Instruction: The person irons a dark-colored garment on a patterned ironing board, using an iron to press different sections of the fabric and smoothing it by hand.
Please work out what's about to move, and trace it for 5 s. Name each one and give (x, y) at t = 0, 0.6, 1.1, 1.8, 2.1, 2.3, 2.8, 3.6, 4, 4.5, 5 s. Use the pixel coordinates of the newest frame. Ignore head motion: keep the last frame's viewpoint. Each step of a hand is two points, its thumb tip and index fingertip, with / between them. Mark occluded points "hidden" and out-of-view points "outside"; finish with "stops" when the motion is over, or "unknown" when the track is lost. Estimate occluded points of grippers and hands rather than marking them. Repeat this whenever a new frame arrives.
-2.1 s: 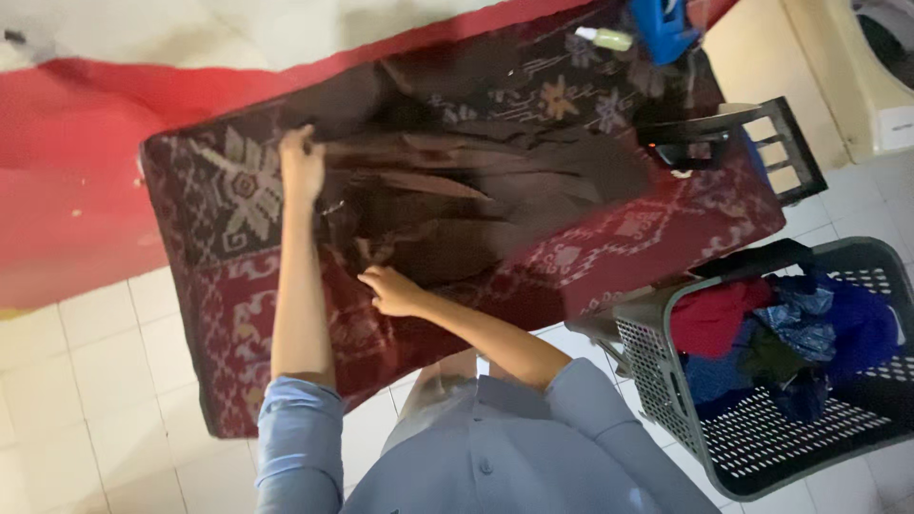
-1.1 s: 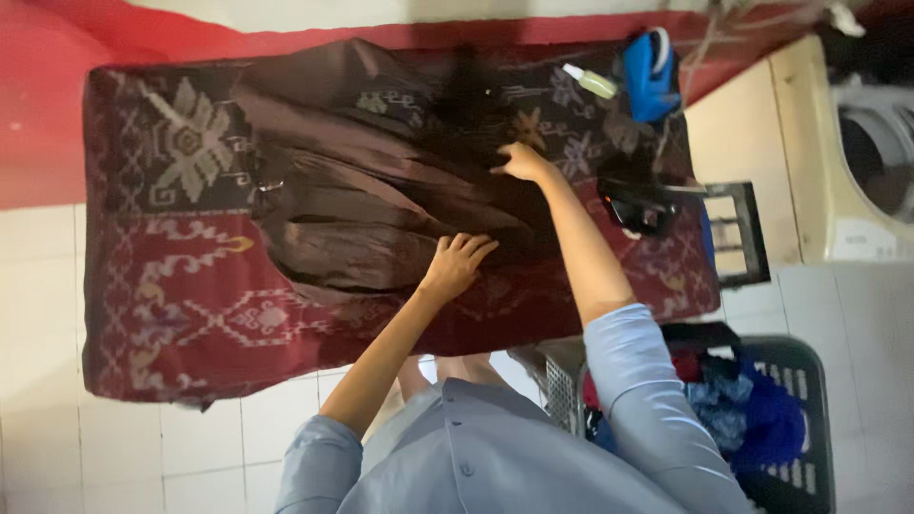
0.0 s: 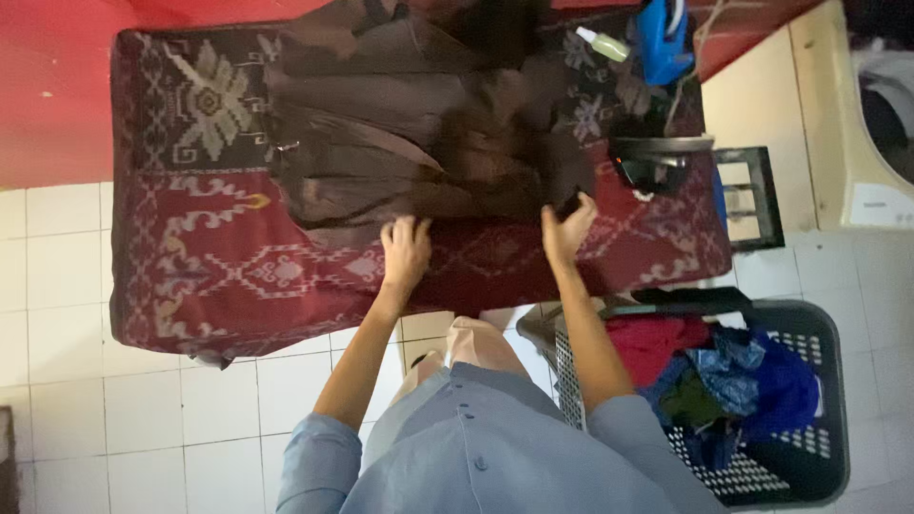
dark brown garment: (428, 121) (425, 139) (408, 150) (417, 145) (417, 140) (408, 143) (410, 140) (421, 137) (422, 146) (412, 160) (411, 159)
left hand: (425, 237)/(423, 221) (385, 273)/(386, 260) (385, 311)/(383, 298) (441, 291)/(447, 274) (422, 319)/(421, 319) (409, 260)/(394, 233) (378, 240)/(378, 228) (381, 251)/(378, 232) (381, 264)/(396, 250) (423, 228)/(424, 202) (410, 158)/(410, 146)
right hand: (546, 200)/(575, 191) (600, 165)/(601, 170) (541, 212)/(548, 197) (539, 208)/(543, 212) (550, 203)/(540, 199) (514, 211)/(512, 209) (476, 236)/(479, 232) (560, 222)/(570, 218) (576, 224)/(590, 215) (510, 201)/(518, 193) (531, 170)/(554, 164)

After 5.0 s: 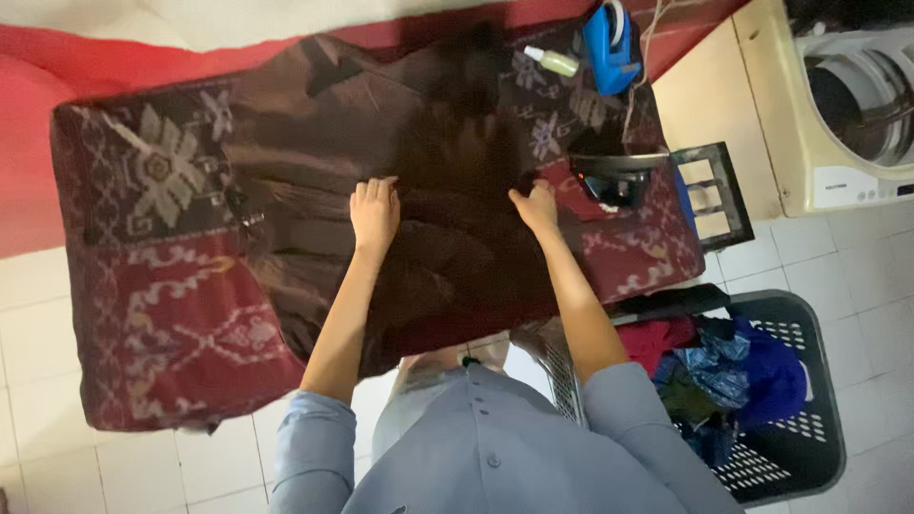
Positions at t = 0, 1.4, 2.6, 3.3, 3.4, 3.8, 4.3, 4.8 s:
black clothes iron: (617, 180) (617, 180) (617, 180) (617, 180) (617, 180) (617, 180) (617, 180) (578, 111)
left hand: (392, 193)/(391, 181) (411, 193)/(417, 179) (403, 176)/(392, 161) (316, 159)/(312, 155) (319, 158)/(313, 153) (341, 160)/(338, 154) (455, 208)/(442, 158) (440, 196)/(422, 162)
right hand: (511, 190)/(532, 181) (520, 164)/(523, 168) (484, 166)/(488, 166) (480, 165)/(487, 169) (472, 163)/(479, 164) (498, 159)/(502, 155) (585, 195)/(601, 195) (569, 145)/(590, 139)

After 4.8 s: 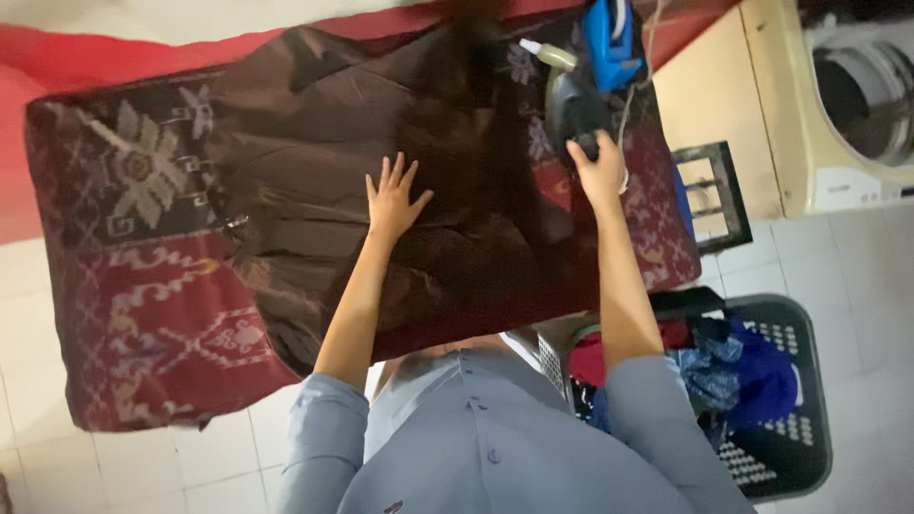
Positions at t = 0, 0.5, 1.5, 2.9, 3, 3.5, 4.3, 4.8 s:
black clothes iron: (576, 114) (401, 176) (375, 170) (295, 175) (290, 174) (404, 194) (416, 170) (533, 173)
left hand: (431, 194)/(413, 158) (342, 216)/(321, 190) (320, 216)/(316, 222) (315, 225)/(309, 223) (317, 225)/(310, 224) (312, 233)/(304, 229) (308, 234)/(299, 225) (373, 207)/(355, 203)
right hand: (568, 144)/(590, 137) (393, 179)/(409, 159) (369, 174)/(382, 154) (285, 176)/(301, 158) (285, 176)/(301, 157) (402, 205)/(412, 183) (402, 166)/(418, 148) (523, 176)/(538, 159)

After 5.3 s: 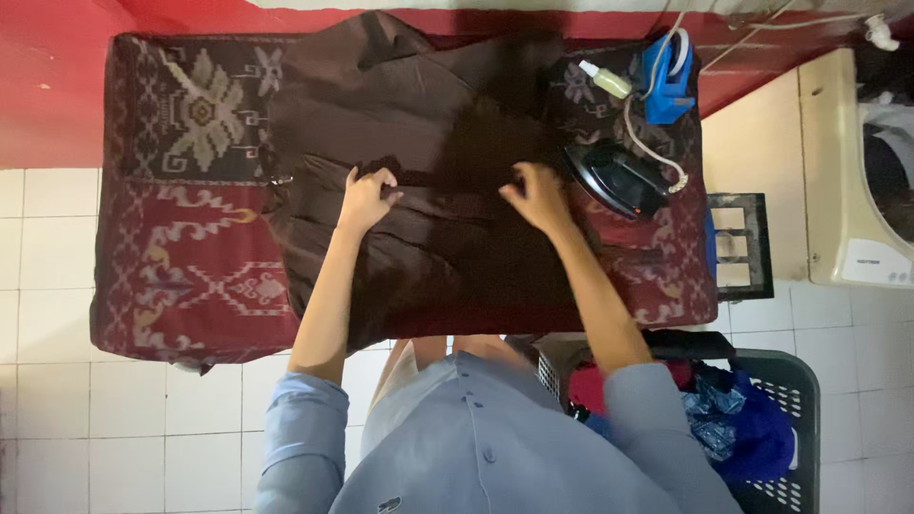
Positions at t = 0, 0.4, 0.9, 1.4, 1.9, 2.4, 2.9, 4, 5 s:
dark brown garment: (421, 183) (420, 177) (414, 173) (420, 169) (420, 168) (422, 164) (422, 166) (432, 158) (420, 182)
black clothes iron: (618, 177) (618, 177) (618, 177) (618, 177) (618, 177) (618, 177) (618, 177) (604, 156) (542, 223)
left hand: (397, 196)/(391, 185) (391, 163)/(381, 149) (368, 150)/(365, 149) (432, 167)/(427, 144) (516, 166)/(516, 161) (516, 181)/(523, 167) (515, 158)/(514, 153) (494, 186)/(500, 173) (423, 269)/(436, 263)
right hand: (505, 190)/(519, 164) (494, 192)/(500, 190) (526, 225)/(531, 209) (568, 222)/(584, 207) (579, 221)/(587, 219) (582, 219)/(587, 219) (585, 220)/(592, 217) (603, 138)/(624, 136) (535, 207)/(558, 210)

